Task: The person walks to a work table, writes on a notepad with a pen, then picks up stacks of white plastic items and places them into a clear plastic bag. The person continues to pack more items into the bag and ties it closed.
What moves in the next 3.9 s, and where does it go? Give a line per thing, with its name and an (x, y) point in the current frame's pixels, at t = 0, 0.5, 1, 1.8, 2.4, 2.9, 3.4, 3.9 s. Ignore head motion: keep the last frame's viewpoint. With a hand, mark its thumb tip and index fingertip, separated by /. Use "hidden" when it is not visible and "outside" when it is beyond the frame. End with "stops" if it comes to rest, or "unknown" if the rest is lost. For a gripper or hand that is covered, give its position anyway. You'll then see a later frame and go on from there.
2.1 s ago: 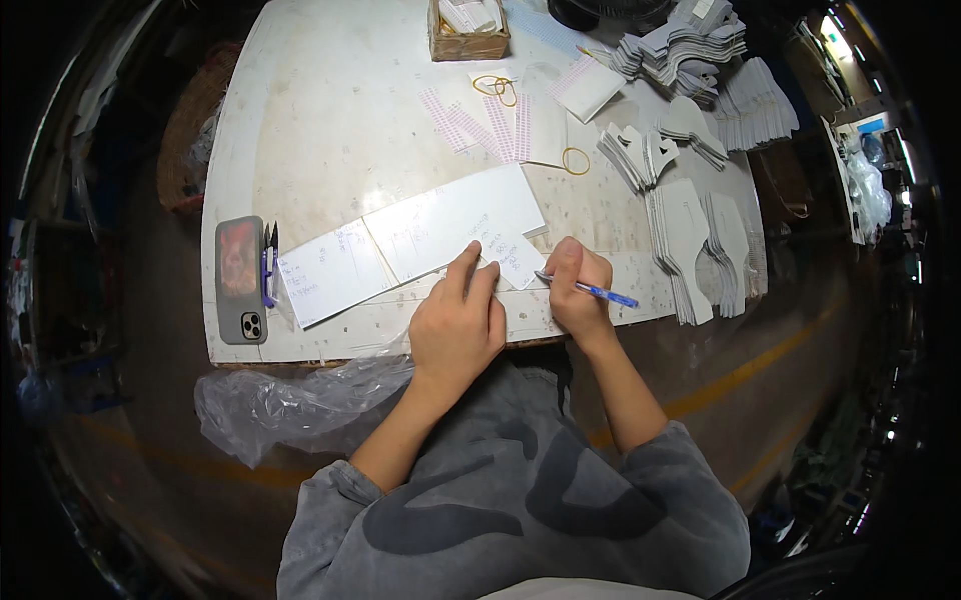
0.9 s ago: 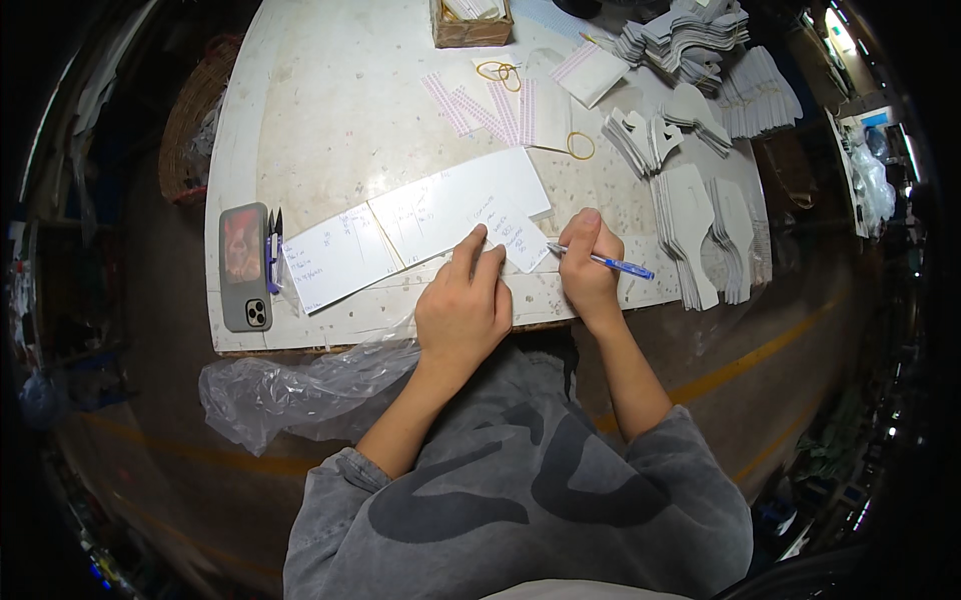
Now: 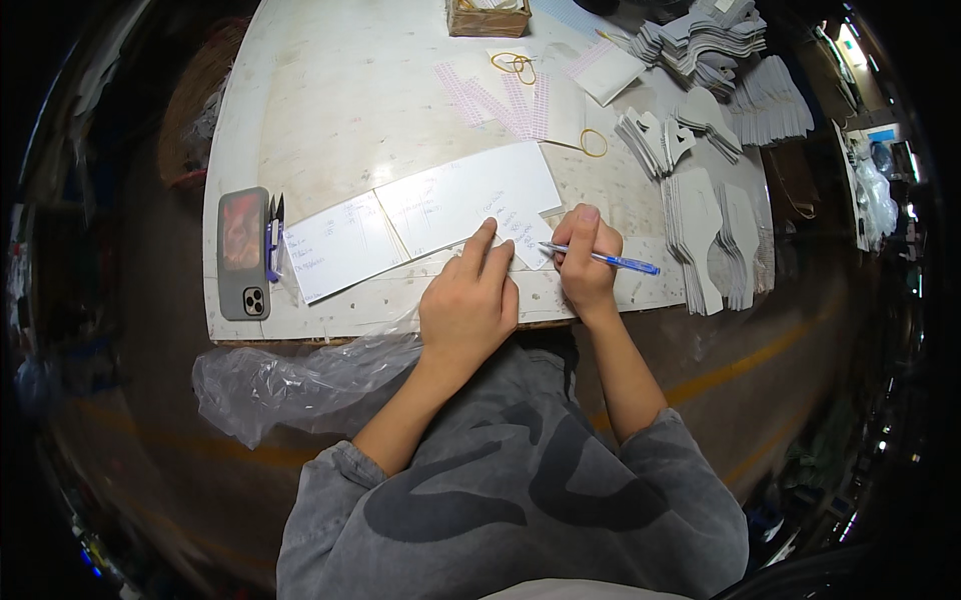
blue ballpoint pen: (601, 256) (599, 268) (485, 258) (478, 261) (509, 247) (518, 219) (620, 221) (601, 234)
small handwritten label card: (521, 232) (549, 227) stops
long white notepad with rubber band: (420, 217) (418, 217) (432, 237) (425, 240) (430, 236) (439, 232) stops
left hand: (500, 276)/(507, 248) (395, 281)/(401, 239) (427, 299)/(429, 262) (429, 301)/(430, 264) (428, 300)/(429, 265) (422, 300)/(426, 268) (420, 300)/(426, 267) (407, 357)/(422, 341)
right hand: (584, 207)/(563, 244) (589, 213)/(567, 235) (448, 211)/(455, 239) (438, 216)/(451, 239) (484, 196)/(468, 235) (485, 226)/(484, 216) (605, 226)/(610, 247) (527, 303)/(528, 259)

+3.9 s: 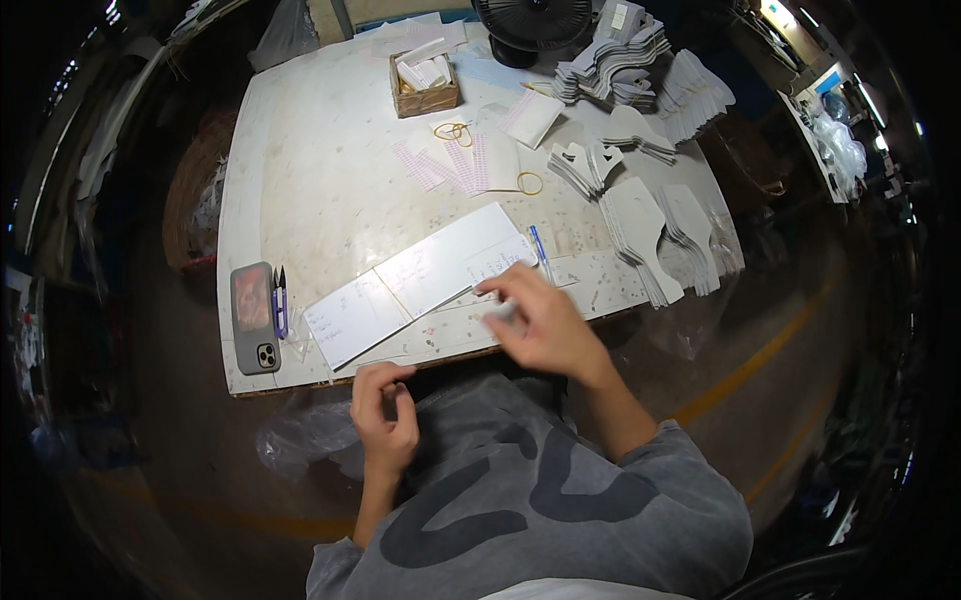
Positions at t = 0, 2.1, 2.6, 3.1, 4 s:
clear plastic bag: (308, 435) (361, 348) (386, 221) (356, 205) (242, 298)
stack of white cut-out pieces: (622, 34) (622, 34) (614, 38) (662, 56) (393, 207)
right hand: (491, 326)/(486, 289) (630, 52)/(656, 46) (608, 22)/(668, 51) (702, 47)/(686, 51) (379, 148)/(373, 177)

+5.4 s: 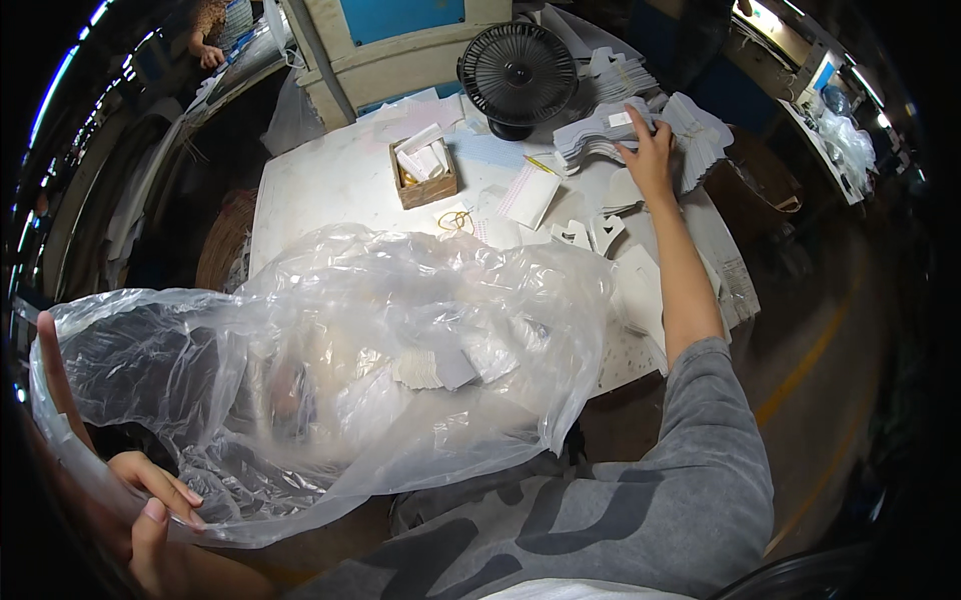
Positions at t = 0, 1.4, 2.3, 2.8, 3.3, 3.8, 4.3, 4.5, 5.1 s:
clear plastic bag: (353, 375) (254, 420) (349, 326) (295, 330) (197, 434) (174, 517) (127, 528) (155, 432) (394, 348)
stack of white cut-out pieces: (604, 132) (333, 338) (305, 329) (305, 329) hidden hidden hidden hidden hidden
stack of white cut-out pieces: (616, 78) (616, 78) (610, 92) (634, 96) (663, 59) (291, 306) (388, 316) (388, 328) (388, 367)
left hand: (140, 494)/(101, 416) outside/(86, 481) (213, 446)/(101, 322) (238, 435)/(155, 355) (220, 502)/(105, 381) (228, 549)/(73, 423) unknown
right hand: (621, 146)/(628, 106) (362, 345)/(312, 343) (608, 75)/(628, 92) (651, 75)/(653, 90) (712, 52)/(699, 50) (346, 382)/(336, 246) (382, 316)/(370, 303) (419, 336)/(404, 336) (605, 137)/(610, 114)

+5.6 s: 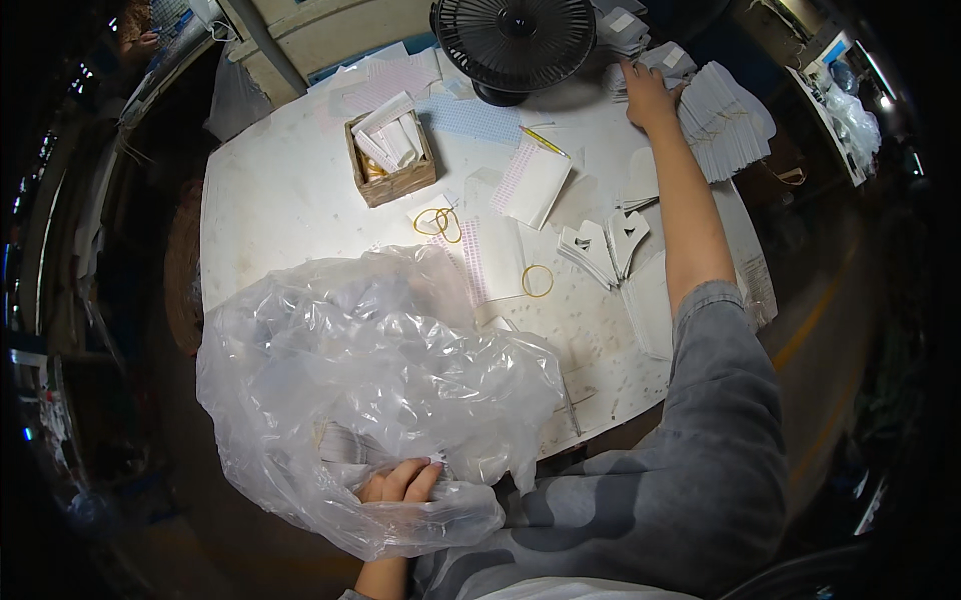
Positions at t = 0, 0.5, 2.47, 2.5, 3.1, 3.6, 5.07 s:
clear plastic bag: (372, 393) (379, 400) outside outside (272, 499) (342, 381) (343, 375)
stack of white cut-out pieces: (658, 67) (643, 61) (283, 427) (275, 425) (354, 340) (375, 339) (375, 339)
stack of white cut-out pieces: (620, 30) (620, 30) (620, 30) (620, 30) (620, 30) (620, 30) outside
right hand: (638, 99)/(624, 61) (646, 72)/(631, 48) (296, 472)/(208, 486) (275, 465)/(203, 503) (415, 452)/(367, 465) (609, 94)/(619, 59) (788, 14)/outside

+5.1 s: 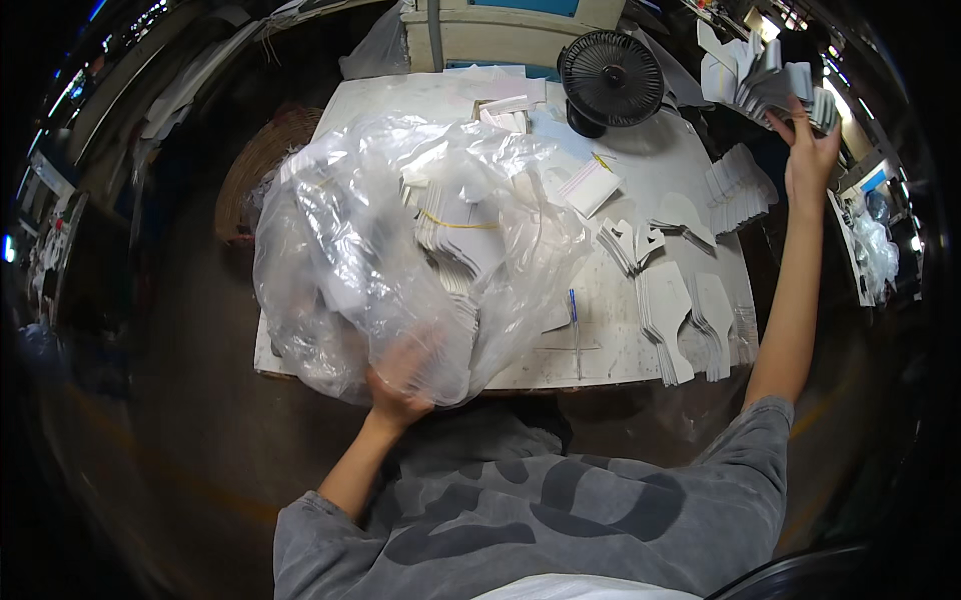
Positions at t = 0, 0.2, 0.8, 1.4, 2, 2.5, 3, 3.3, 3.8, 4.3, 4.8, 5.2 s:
blue ballpoint pen: (577, 331) (577, 331) (577, 331) (577, 331) (577, 331) (577, 331) (577, 331) (577, 331) (574, 311) (629, 354) (556, 362) (575, 362)
small handwritten label card: (553, 309) (553, 309) (553, 309) (553, 309) (547, 313) (592, 300) (626, 267) (610, 279) (502, 339) (500, 363) (505, 375) (508, 376)
clear plastic bag: (413, 255) (369, 282) (292, 294) (345, 265) (355, 263) (354, 272) (357, 302) (358, 306) (386, 289) (401, 275) (390, 284) (389, 284)
stack of white cut-out pieces: (763, 82) (769, 115) (368, 202) (431, 289) stops
left hand: (440, 374)/(428, 335) (339, 405)/(289, 330) unknown
right hand: (788, 97)/(804, 87) (858, 174)/(851, 125) (414, 280)/(365, 279) (681, 224)/(679, 197) (544, 334)/(545, 276) (588, 317)/(602, 241) (607, 280)/(670, 196) (587, 293)/(655, 200) (537, 342)/(576, 282) (582, 355)/(592, 354) (521, 335)/(519, 355) (523, 344)/(522, 340)

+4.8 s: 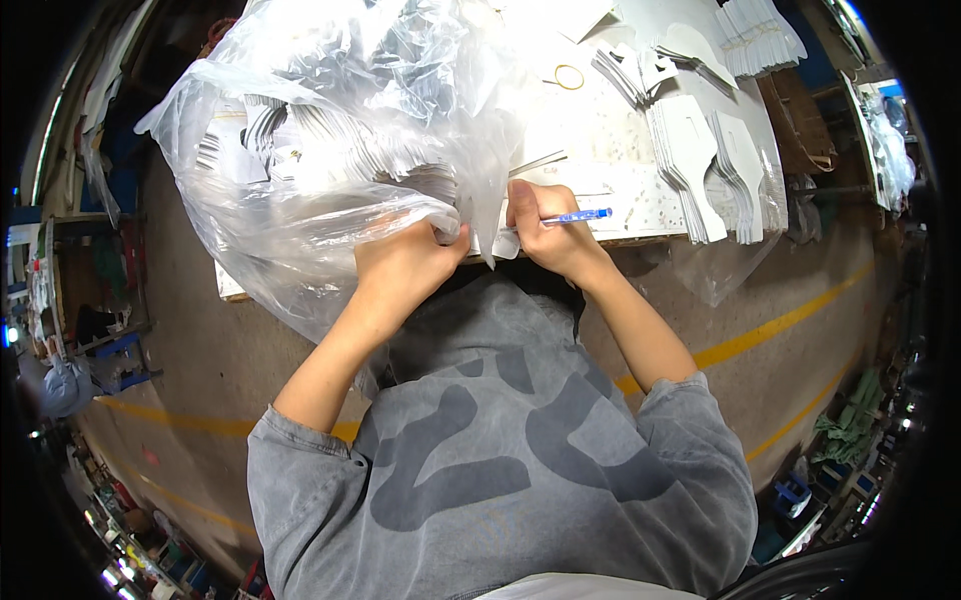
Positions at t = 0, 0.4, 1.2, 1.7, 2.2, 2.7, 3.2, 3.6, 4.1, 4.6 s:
blue ballpoint pen: (559, 220) (581, 219) (564, 189) (553, 226) (562, 220) (557, 222) (561, 220) (619, 211) (575, 209) (475, 261)
small handwritten label card: (495, 242) (500, 242) (501, 237) (499, 241) (499, 241) (500, 243) (498, 240) (499, 235) (440, 251) (407, 261)
clear plastic bag: (338, 157) (337, 158) (336, 155) (337, 152) (334, 158) (333, 157) (332, 154) (335, 150) (300, 160) (298, 177)
left hand: (470, 230)/(438, 237) (470, 230)/(438, 240) (466, 229)/(436, 238) (471, 227)/(434, 239) (468, 228)/(436, 237) (469, 226)/(437, 235) (470, 228)/(441, 233) (466, 229)/(440, 236) (392, 282)/(383, 285) (347, 277)/(342, 263)
right hand: (508, 187)/(510, 214) (513, 199)/(511, 195) (560, 156)/(537, 198) (512, 198)/(513, 215) (533, 182)/(519, 226) (524, 187)/(516, 228) (533, 184)/(521, 226) (623, 158)/(599, 183) (551, 197)/(531, 212) (445, 285)/(445, 270)

